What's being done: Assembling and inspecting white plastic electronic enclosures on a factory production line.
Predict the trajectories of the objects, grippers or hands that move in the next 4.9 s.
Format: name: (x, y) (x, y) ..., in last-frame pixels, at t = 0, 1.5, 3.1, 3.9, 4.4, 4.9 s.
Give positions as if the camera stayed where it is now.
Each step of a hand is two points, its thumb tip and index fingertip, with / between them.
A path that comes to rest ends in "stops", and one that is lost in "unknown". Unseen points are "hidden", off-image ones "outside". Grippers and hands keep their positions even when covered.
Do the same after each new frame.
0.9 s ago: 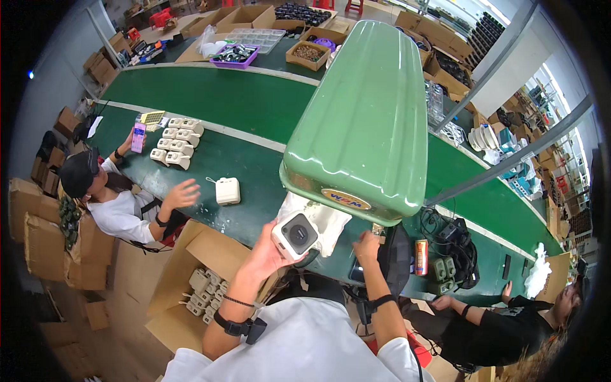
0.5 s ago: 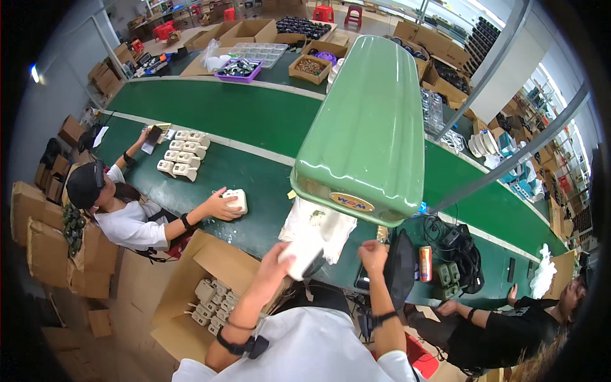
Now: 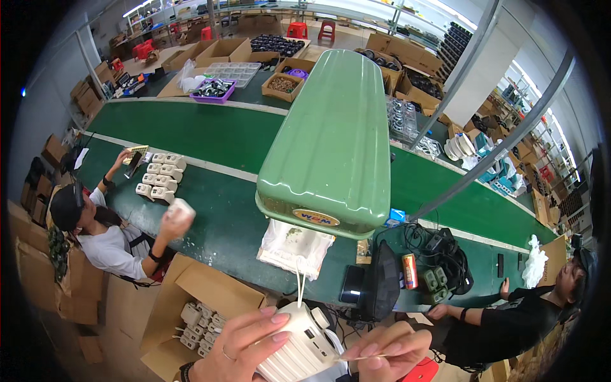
white plastic speaker with strap: (298, 346) (285, 329) (294, 341) (296, 338) (300, 336) (298, 347)
thin wooden toothpick: (366, 357) (312, 333) (350, 355) (349, 349) (347, 356) (381, 340)
left hand: outside/(283, 332) (283, 353)/(282, 320) (302, 366)/(286, 340) (299, 359)/(287, 334) (305, 360)/(292, 337) (302, 373)/(275, 338)
right hand: (369, 356)/(389, 341) (312, 336)/(331, 338) (348, 357)/(337, 343) (354, 343)/(345, 341) (356, 361)/(343, 345) (395, 343)/(390, 326)

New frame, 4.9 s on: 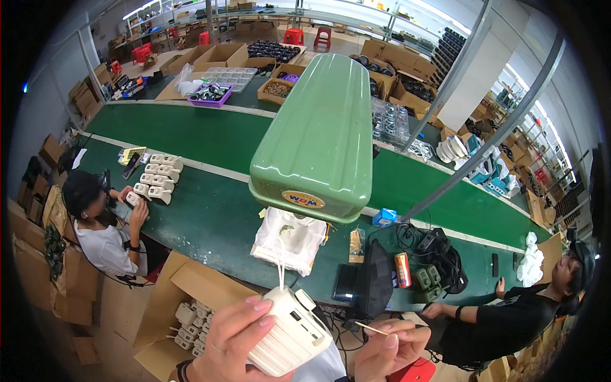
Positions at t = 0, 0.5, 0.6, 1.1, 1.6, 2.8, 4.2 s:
white plastic speaker with strap: (289, 331) (231, 269) (232, 271) (227, 272) (213, 296) (254, 331) (215, 222)
thin wooden toothpick: (373, 329) (378, 300) (375, 300) (370, 298) (332, 296) (343, 292) hidden
left hand: (294, 361)/(266, 318) (215, 265)/(232, 261) (220, 268)/(235, 264) (220, 270)/(232, 267) (198, 315)/(197, 268) (248, 358)/(236, 301) (193, 332)/(187, 332)
right hand: (387, 333)/(382, 316) (393, 302)/(395, 304) (391, 301)/(393, 304) (385, 298)/(390, 301) (344, 293)/(349, 294) (354, 293)/(359, 289) (330, 283)/(331, 278)

